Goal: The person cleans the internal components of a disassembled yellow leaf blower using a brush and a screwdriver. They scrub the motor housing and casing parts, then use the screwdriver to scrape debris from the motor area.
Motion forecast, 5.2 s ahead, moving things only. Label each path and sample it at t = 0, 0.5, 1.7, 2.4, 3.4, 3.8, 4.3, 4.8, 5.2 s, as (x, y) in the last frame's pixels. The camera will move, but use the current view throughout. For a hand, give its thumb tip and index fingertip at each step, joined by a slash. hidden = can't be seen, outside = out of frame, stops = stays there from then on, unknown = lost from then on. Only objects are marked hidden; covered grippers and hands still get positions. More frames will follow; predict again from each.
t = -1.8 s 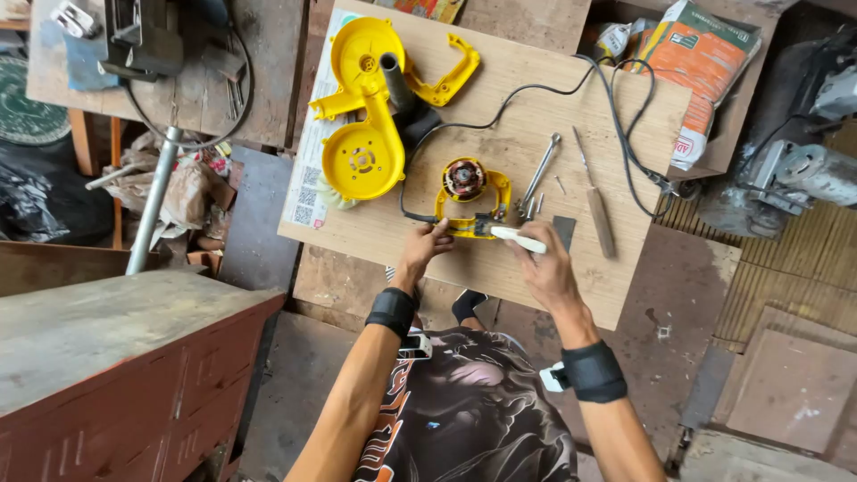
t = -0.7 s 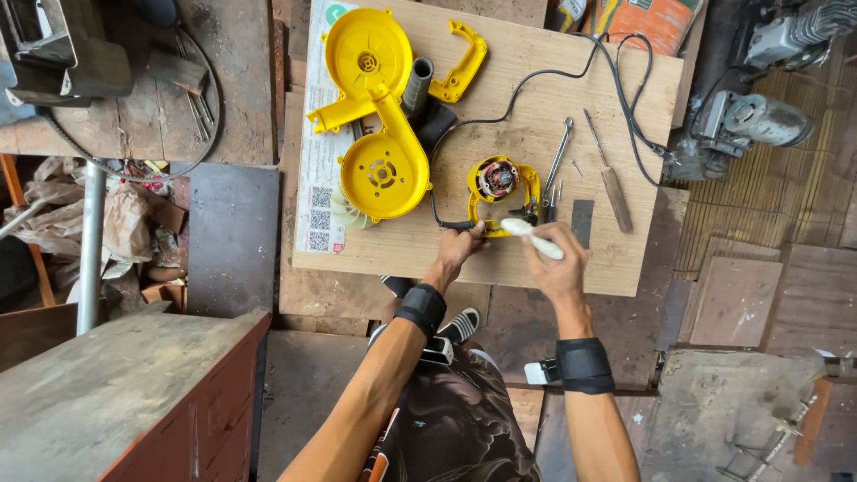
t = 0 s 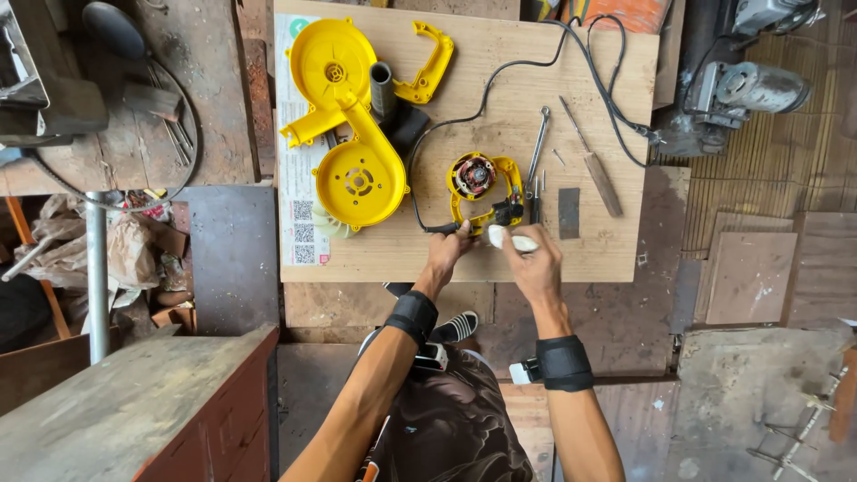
white-handled paintbrush: (505, 238) (507, 229) (490, 223) (476, 229) (507, 245) (513, 240) (498, 246) (539, 230) (556, 213)
right hand: (503, 237)/(511, 235) (502, 233)/(508, 228) (469, 225)/(481, 221) (477, 242)/(476, 234) (505, 257)/(510, 246) (511, 250)/(515, 246) (498, 252)/(503, 248) (541, 232)/(544, 230) (556, 207)/(559, 208)

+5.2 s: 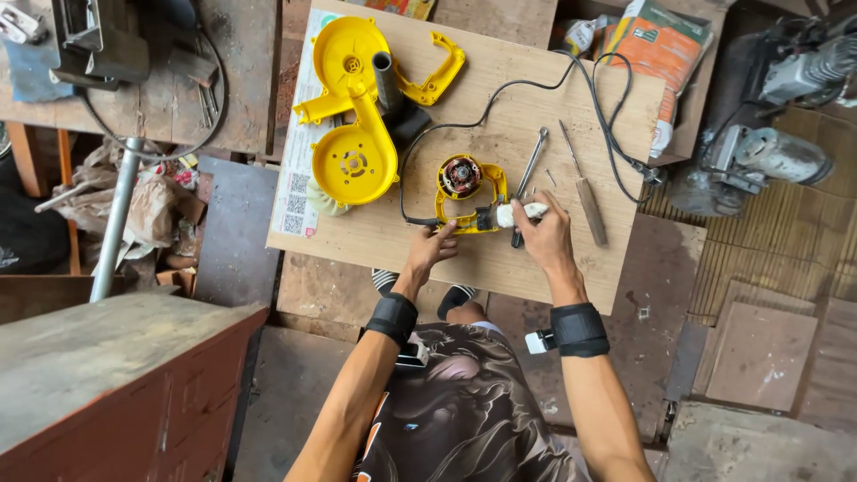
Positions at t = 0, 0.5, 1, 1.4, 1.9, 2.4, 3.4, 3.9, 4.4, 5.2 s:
white-handled paintbrush: (514, 213) (517, 209) (510, 215) (532, 217) (521, 209) (501, 227) (541, 177) (549, 174) (606, 198) (603, 240)
yellow motor housing with motor and cord: (469, 194) (463, 192) (464, 195) (464, 194) (463, 196) (462, 192) (467, 198) (468, 197) (474, 205) (483, 210)
left hand: (452, 221)/(451, 228) (473, 226)/(468, 218) (456, 223)/(463, 220) (458, 222)/(464, 218) (455, 224)/(461, 220) (453, 223)/(460, 230) (457, 223)/(463, 236) (456, 221)/(464, 238) (463, 231)/(464, 249) (386, 245)/(382, 239)
right hand: (514, 206)/(519, 208) (514, 207)/(519, 210) (503, 217)/(508, 216) (527, 220)/(532, 217) (517, 215)/(520, 208) (501, 246)/(499, 242) (531, 177)/(532, 172) (548, 169)/(547, 168) (596, 208)/(595, 197) (587, 276)/(583, 264)

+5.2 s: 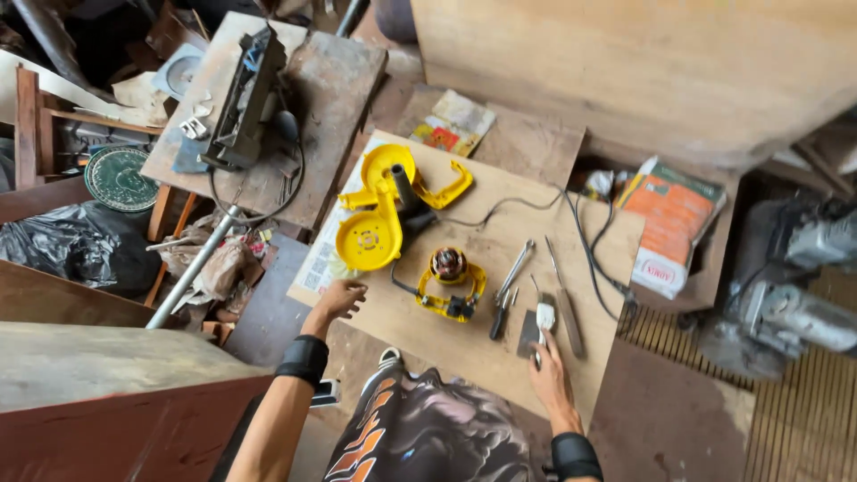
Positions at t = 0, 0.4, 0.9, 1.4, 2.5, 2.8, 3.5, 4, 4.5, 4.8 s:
white-handled paintbrush: (545, 319) (523, 320) (516, 304) stops
yellow fan casing half with holes: (368, 238) (368, 238) (371, 234) (368, 233) (330, 241) (344, 230) (359, 240) (346, 255) (352, 264) (354, 266)
left hand: (364, 288)/(365, 286) (336, 248)/(331, 249) (339, 240)/(343, 244) (337, 240)/(341, 247) (299, 260)/(310, 262) (310, 245)/(320, 254) (316, 234)/(330, 241) (312, 258)/(320, 265) (320, 267)/(323, 273) (324, 273)/(326, 271)
right hand: (532, 355)/(530, 343) (522, 356)/(522, 346) (481, 351)/(484, 341) (457, 314)/(465, 306) (441, 252)/(437, 241) (443, 248)/(437, 231) (388, 224)/(386, 189) (462, 247)/(468, 233) (456, 194)/(445, 184) (448, 184)/(436, 176)

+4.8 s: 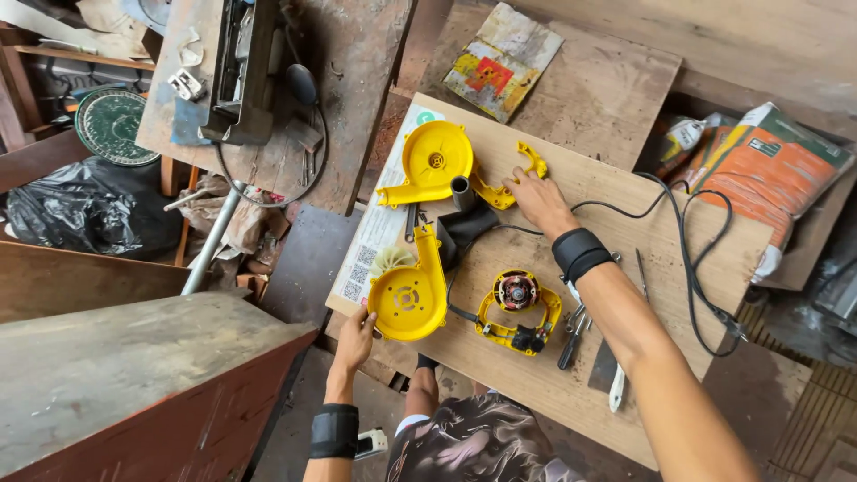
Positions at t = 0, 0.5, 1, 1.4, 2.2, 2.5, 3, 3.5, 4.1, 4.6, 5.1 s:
yellow fan casing half with holes: (407, 299) (402, 301) (367, 300) (328, 304) (390, 313) (402, 302) (405, 295) (403, 302) stops
yellow C-shaped handle cover: (516, 182) (521, 191) (582, 246) (600, 298) (590, 307) (591, 335) (573, 362) (559, 381) (559, 403) (562, 386) (540, 359)
left hand: (374, 313)/(374, 304) (370, 316)/(372, 307) (333, 320)/(341, 316) (297, 325)/(306, 323) (355, 326)/(358, 320) (371, 314)/(374, 310) (378, 312)/(378, 297) (356, 310)/(347, 299) (499, 375)/(500, 342) (506, 355)/(500, 326) (490, 339)/(491, 308)
right hand: (523, 193)/(506, 179) (536, 207)/(526, 185) (584, 280)/(596, 252) (597, 321)/(610, 306) (589, 328)/(605, 319) (584, 354)/(604, 348) (564, 377)/(598, 367) (536, 390)/(588, 376) (534, 419)/(588, 399) (578, 393)/(596, 364) (544, 365)/(567, 347)

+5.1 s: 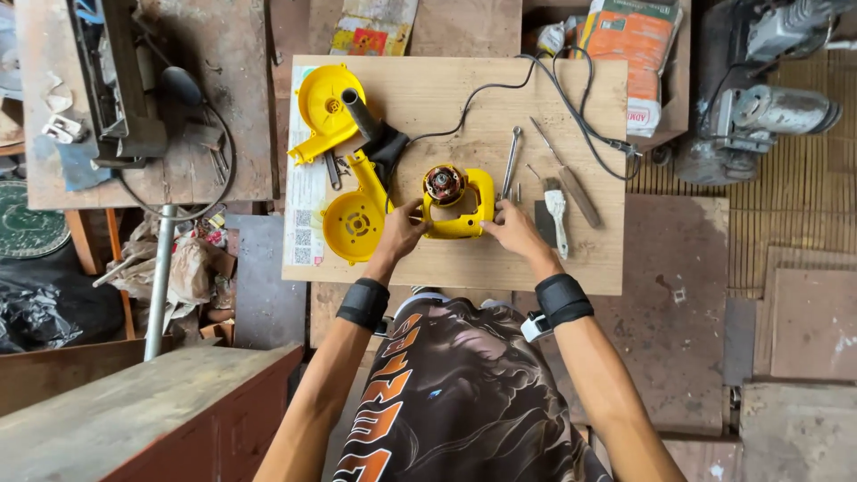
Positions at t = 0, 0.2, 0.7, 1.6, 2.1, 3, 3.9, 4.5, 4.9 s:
white-handled paintbrush: (556, 209) (556, 209) (556, 209) (546, 224) (602, 222) (651, 217) (624, 222) (633, 202) (624, 228)
yellow motor housing with motor and cord: (453, 198) (451, 197) (449, 192) (447, 240) stops
yellow C-shaped handle cover: (475, 217) (471, 216) (473, 213) (520, 166) (491, 175) (624, 87) (661, 112) (598, 107) (608, 104)
left hand: (431, 222)/(423, 198) (426, 220)/(419, 196) (426, 217)/(419, 194) (498, 202)/(525, 223) (472, 206)/(501, 216) (595, 175)/(607, 170) (620, 192)/(617, 157) (594, 189)/(595, 177) (597, 194)/(598, 175)
right hand: (482, 222)/(497, 205) (478, 224)/(495, 209) (482, 220)/(500, 203) (544, 260)/(563, 234) (605, 233)/(607, 218) (680, 241)/(676, 233) (613, 262)/(631, 261) (646, 241)/(643, 241) (621, 263)/(640, 259)

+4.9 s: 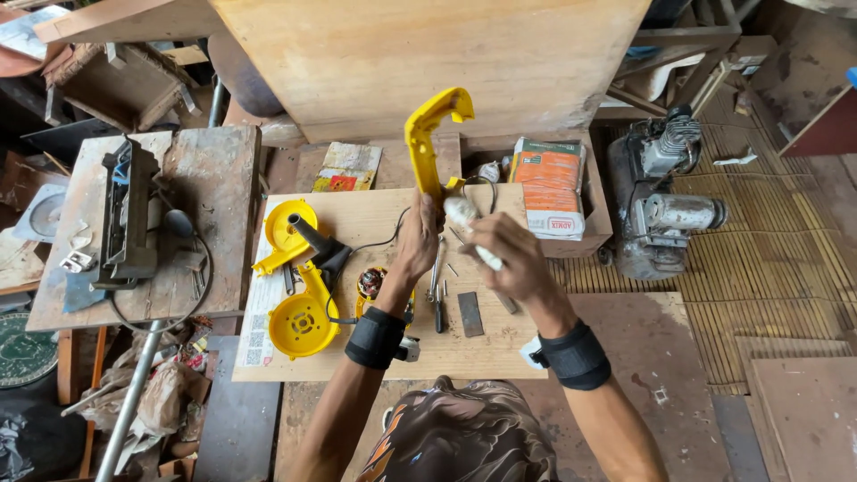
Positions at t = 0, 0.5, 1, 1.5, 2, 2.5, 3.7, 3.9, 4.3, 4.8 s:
white-handled paintbrush: (469, 228) (521, 207) (521, 180) (535, 192) (562, 213) (571, 202) (616, 305) (620, 307) (609, 284) (604, 298)
yellow C-shaped handle cover: (422, 139) (427, 156) (452, 183) (473, 193) (490, 197) (506, 195) (533, 313) (539, 314) (542, 308) (528, 301)
left hand: (426, 194)/(447, 195) (419, 199)/(439, 220) (436, 213)/(440, 222) (456, 216)/(456, 230) (467, 219)/(459, 233) (483, 222)/(472, 230) (506, 312)/(511, 303) (518, 322)/(513, 307) (524, 321)/(520, 303) (505, 323)/(517, 301)
right hand: (462, 247)/(472, 240) (509, 220)/(519, 213) (518, 187)/(525, 179) (533, 194)/(540, 193) (567, 201)/(571, 201) (568, 203)/(573, 201) (624, 288)/(630, 298) (630, 288)/(633, 298) (609, 275)/(612, 282) (606, 283)/(606, 291)

